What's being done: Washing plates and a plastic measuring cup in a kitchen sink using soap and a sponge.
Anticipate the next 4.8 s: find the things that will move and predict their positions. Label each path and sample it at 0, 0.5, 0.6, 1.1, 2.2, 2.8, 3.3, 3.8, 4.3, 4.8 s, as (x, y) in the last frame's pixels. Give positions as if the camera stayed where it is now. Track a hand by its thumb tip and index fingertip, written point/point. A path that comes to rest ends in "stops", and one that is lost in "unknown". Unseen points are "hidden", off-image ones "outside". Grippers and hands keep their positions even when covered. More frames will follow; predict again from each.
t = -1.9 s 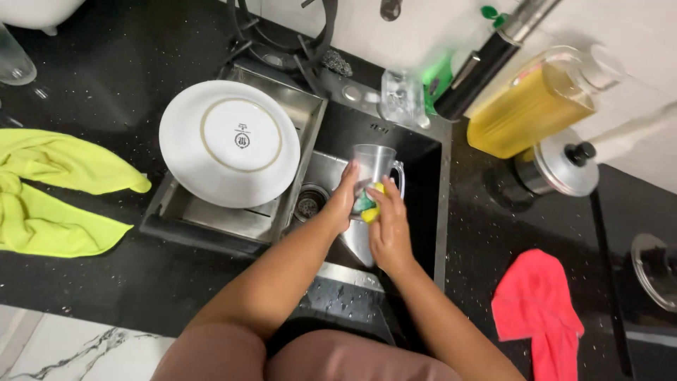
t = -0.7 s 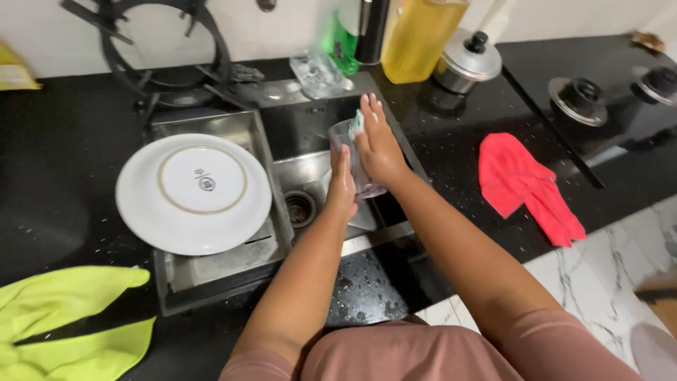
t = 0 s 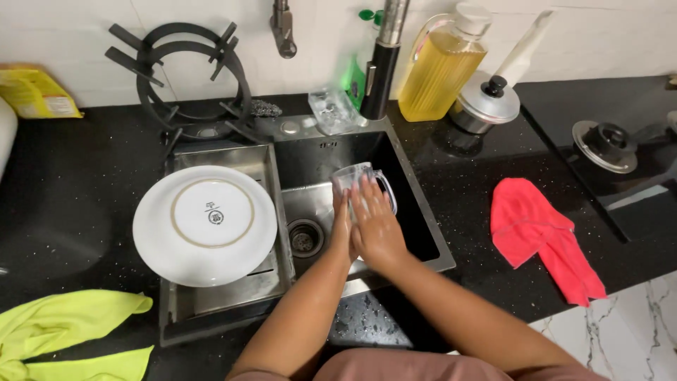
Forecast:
clear plastic measuring cup: (357, 186) (354, 185) (352, 185) (363, 201) (359, 199) (354, 207) (353, 199) (353, 194) (353, 196) (359, 196)
yellow and green sponge: (360, 180) (363, 185) (371, 168) (387, 164) (363, 205) (367, 188) (364, 198) (368, 213) (365, 206) (369, 201)
left hand: (339, 190)/(338, 177) (347, 190)/(348, 181) (348, 188)/(352, 182) (347, 192)/(356, 184) (349, 192)/(345, 180) (345, 182)/(368, 189) (348, 186)/(368, 186) (344, 186)/(366, 180) stops
right hand: (355, 221)/(353, 181) (368, 216)/(361, 178) (371, 200)/(359, 166) (392, 156)/(385, 144) (379, 203)/(368, 176) (366, 205)/(359, 168) (373, 210)/(370, 167) (372, 227)/(366, 185) (372, 221)/(365, 181) (377, 207)/(375, 169)

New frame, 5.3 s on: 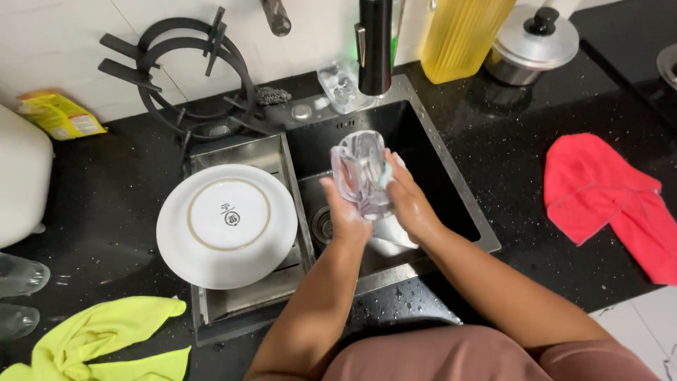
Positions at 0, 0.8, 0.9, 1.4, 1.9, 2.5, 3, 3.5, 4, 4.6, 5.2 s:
clear plastic measuring cup: (362, 173) (364, 168) (366, 171) (359, 165) (352, 176) (340, 175) (344, 172) (342, 165) (342, 163) (346, 172) (347, 166)
yellow and green sponge: (386, 175) (375, 141) (380, 140) (390, 160) (383, 194) (384, 190) (381, 195) (373, 200) (373, 201) (372, 172) (376, 175)
left hand: (334, 178)/(345, 154) (346, 180)/(353, 165) (347, 181)/(351, 165) (343, 172)/(363, 162) (353, 176)/(369, 171) (352, 180)/(324, 187) (351, 179)/(319, 180) (351, 177)/(316, 176) (352, 176)/(318, 175) (352, 180)/(342, 179) (359, 180)/(324, 178)
right hand: (391, 188)/(386, 158) (380, 155)/(378, 120) (382, 151)/(384, 124) (394, 175)/(384, 158) (382, 197)/(374, 189) (392, 197)/(383, 189) (389, 202)/(382, 193) (387, 210)/(378, 206) (385, 205)/(379, 198) (387, 190)/(386, 186) (384, 191)/(379, 182)

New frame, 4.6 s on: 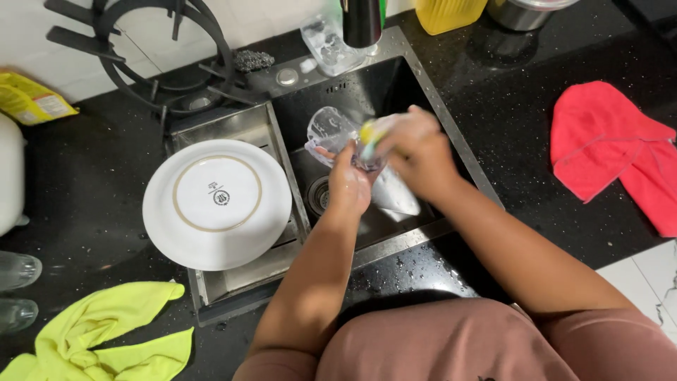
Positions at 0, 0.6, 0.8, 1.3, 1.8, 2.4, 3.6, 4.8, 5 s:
clear plastic measuring cup: (342, 137) (342, 130) (341, 129) (343, 125) (368, 119) (397, 140) (395, 150) (396, 145) (398, 141)
yellow and green sponge: (370, 135) (375, 138) (390, 130) (394, 132) (404, 189) (437, 104) (404, 113) (427, 111) (405, 119)
left hand: (349, 146)/(338, 144) (356, 145)/(319, 144) (357, 144)/(330, 142) (355, 142)/(321, 135) (372, 147)/(333, 121) (365, 149)/(391, 124) (410, 178)/(385, 130) (397, 177)/(385, 127) (405, 181)/(377, 118)
right hand: (387, 155)/(386, 151) (384, 157)/(379, 146) (390, 145)/(380, 123) (387, 137)/(381, 120) (400, 159)/(386, 166) (450, 91)/(428, 78) (410, 119)/(396, 99) (434, 113)/(415, 87) (418, 115)/(395, 91)

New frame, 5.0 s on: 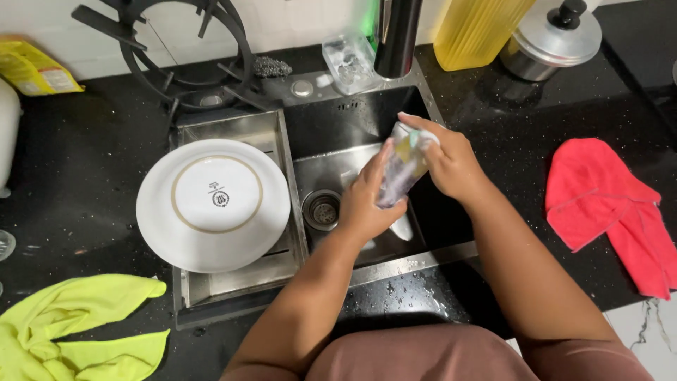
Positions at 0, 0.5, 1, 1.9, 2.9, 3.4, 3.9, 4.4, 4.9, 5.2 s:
clear plastic measuring cup: (403, 165) (408, 182) (395, 177) (390, 172) (356, 167) (348, 160) (355, 165) (355, 162) (392, 149) (373, 175)
yellow and green sponge: (413, 145) (425, 155) (394, 153) (395, 201) (358, 187) (329, 151) (337, 144) (338, 145) (397, 158) (364, 169)
left hand: (405, 203)/(386, 141) (407, 214)/(395, 164) (411, 208)/(396, 167) (395, 193)/(374, 148) (328, 153)/(354, 149) (329, 155)/(360, 147) (348, 162)/(365, 146) (341, 161)/(355, 145) (354, 165)/(349, 143) (334, 150)/(357, 149)
right hand: (425, 143)/(406, 118) (428, 161)/(412, 123) (386, 158)/(371, 128) (387, 208)/(387, 188) (380, 203)/(362, 187) (346, 231)/(334, 168) (352, 230)/(342, 179) (339, 226)/(338, 168) (395, 175)/(395, 156) (364, 214)/(348, 175)

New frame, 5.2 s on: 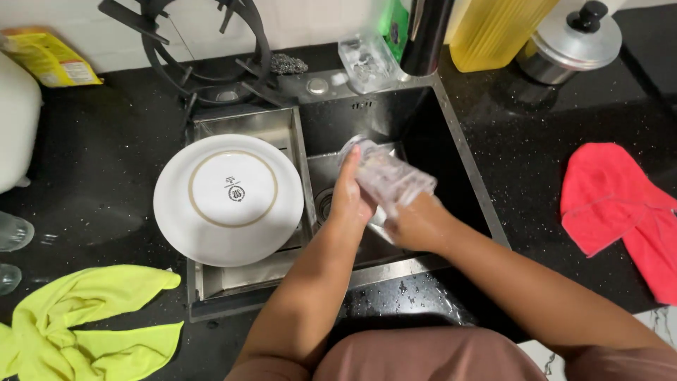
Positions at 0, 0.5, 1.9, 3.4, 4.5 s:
clear plastic measuring cup: (388, 176) (382, 176) (364, 173) (372, 174) (380, 180)
yellow and green sponge: (383, 169) (376, 177) (398, 151) (364, 64) (364, 64)
left hand: (351, 150)/(374, 149) (354, 155)/(372, 155) (339, 160)/(352, 153) (345, 156)/(346, 155) (366, 157)/(356, 155)
right hand: (380, 215)/(367, 175) (381, 209)/(360, 182) (390, 173)/(402, 141) (345, 20)/outside outside

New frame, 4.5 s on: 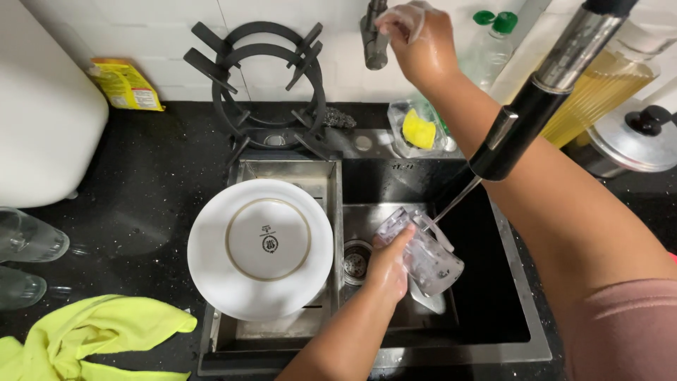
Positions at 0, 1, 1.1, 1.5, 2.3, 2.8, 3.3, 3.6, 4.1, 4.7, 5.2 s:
clear plastic measuring cup: (422, 252) (418, 223) (417, 223) (412, 222) (413, 232) (415, 232) (419, 232) (418, 231) (412, 248) (418, 253) (435, 224)
left hand: (411, 227)/(398, 220) (430, 243)/(403, 204) (430, 244)/(407, 205) (425, 237)/(402, 206) (425, 241)/(408, 212) (426, 244)/(407, 213) (426, 246)/(407, 213) (425, 234)/(405, 209) (428, 231)/(400, 213) (425, 211)/(408, 204) (448, 208)/(409, 187)
right hand: (388, 29)/(379, 18) (425, 199)/(437, 206) (433, 209)/(439, 209) (447, 238)/(418, 225) (431, 257)/(406, 229) (431, 258)/(412, 227) (439, 266)/(420, 231) (427, 252)/(409, 230) (409, 220)/(402, 205) (435, 213)/(444, 233) (453, 211)/(449, 232)

